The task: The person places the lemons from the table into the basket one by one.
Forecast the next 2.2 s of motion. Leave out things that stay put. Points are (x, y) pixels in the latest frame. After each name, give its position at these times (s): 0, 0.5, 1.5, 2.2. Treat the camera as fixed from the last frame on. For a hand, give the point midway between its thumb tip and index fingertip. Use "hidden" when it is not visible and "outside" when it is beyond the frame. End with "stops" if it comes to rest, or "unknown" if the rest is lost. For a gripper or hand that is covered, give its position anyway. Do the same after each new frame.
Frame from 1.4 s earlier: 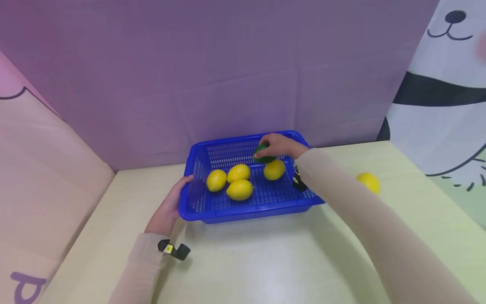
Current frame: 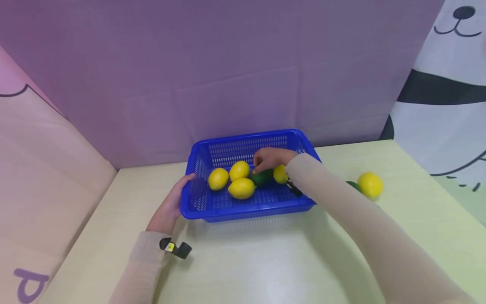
right hand: (256, 171) (257, 170) (262, 163) unknown

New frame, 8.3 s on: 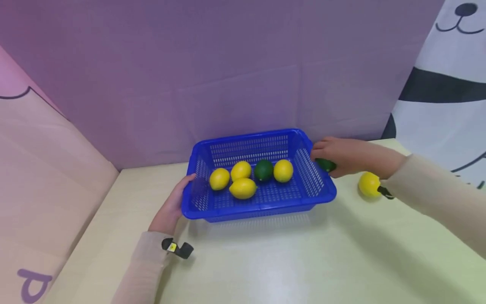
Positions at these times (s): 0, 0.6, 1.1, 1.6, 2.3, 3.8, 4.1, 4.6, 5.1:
green lemon: (326, 163) (291, 165) (277, 170) (267, 180) (266, 188) (271, 189) stops
right hand: (320, 171) (287, 172) (275, 178) (269, 185) (270, 197) (274, 198) (274, 194) (278, 176) unknown

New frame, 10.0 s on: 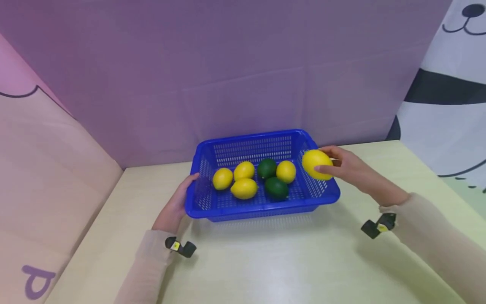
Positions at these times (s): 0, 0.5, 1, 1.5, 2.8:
yellow lemon: (317, 165) (302, 171) (293, 176) (291, 180) hidden
right hand: (315, 160) (298, 170) (290, 176) (290, 178) unknown

